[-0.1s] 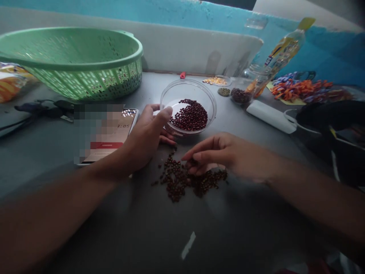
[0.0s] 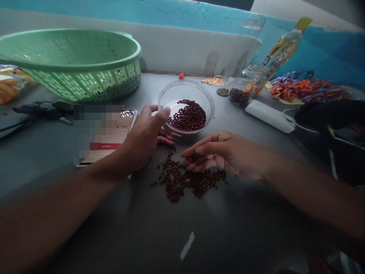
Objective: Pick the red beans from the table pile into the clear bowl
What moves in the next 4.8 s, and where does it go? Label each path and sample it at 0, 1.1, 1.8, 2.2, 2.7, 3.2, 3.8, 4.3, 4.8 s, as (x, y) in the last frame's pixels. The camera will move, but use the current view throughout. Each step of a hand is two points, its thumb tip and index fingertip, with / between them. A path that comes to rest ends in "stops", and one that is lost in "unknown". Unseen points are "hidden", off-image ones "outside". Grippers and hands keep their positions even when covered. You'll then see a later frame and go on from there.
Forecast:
left hand: (171, 108)/(168, 113) (170, 108)/(168, 112) (172, 110)/(167, 108) (173, 112)/(168, 109) (166, 108)/(161, 107) stops
right hand: (192, 154)/(184, 157) (187, 161)/(182, 157) (208, 120)/(202, 112) (208, 115)/(204, 107) (196, 169)/(187, 157) (199, 168)/(191, 174) (197, 154)/(188, 151) (200, 130)/(193, 132) (206, 127)/(193, 115)

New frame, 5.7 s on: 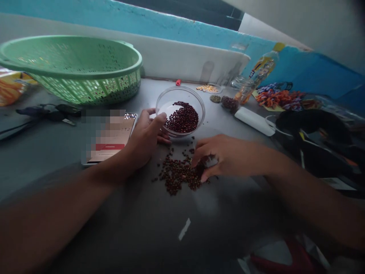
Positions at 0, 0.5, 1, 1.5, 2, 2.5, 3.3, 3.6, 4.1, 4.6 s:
clear plastic bowl: (181, 113) (181, 113) (181, 113) (184, 115) (184, 116) (184, 117) (184, 120) (183, 117) stops
left hand: (167, 114)/(162, 114) (168, 115)/(163, 114) (168, 114)/(162, 114) (168, 115)/(164, 115) (169, 116)/(164, 114) (171, 115)/(164, 114) (173, 120)/(167, 114) (169, 116)/(165, 115) stops
right hand: (201, 184)/(193, 172) (192, 174)/(189, 175) (188, 162)/(181, 159) (188, 162)/(182, 162) (193, 145)/(184, 146) (192, 163)/(184, 166) (192, 124)/(191, 119) (203, 144)/(204, 144) (204, 183)/(198, 178) (193, 160)/(186, 160)

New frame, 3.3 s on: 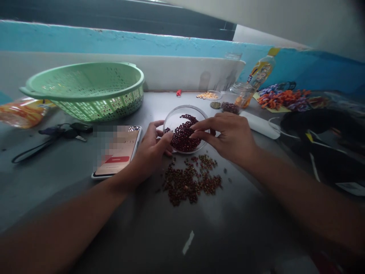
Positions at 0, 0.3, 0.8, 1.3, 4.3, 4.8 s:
black smartphone: hidden hidden hidden hidden (212, 157) (106, 209)
left hand: (173, 132)/(168, 125) (170, 128)/(166, 126) (169, 128)/(165, 125) (169, 128)/(165, 125) (270, 251)/(245, 191) (100, 214)/(127, 185)
right hand: (192, 134)/(191, 129) (203, 154)/(204, 154) (208, 193)/(201, 188) (195, 170)/(188, 170) (233, 197)/(240, 142) (119, 263)/(141, 174)

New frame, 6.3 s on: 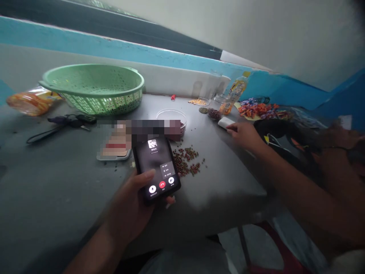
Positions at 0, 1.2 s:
left hand: (159, 169)/(160, 161) (165, 175)/(163, 162)
right hand: (228, 132)/(224, 130) (192, 145)/(182, 143)

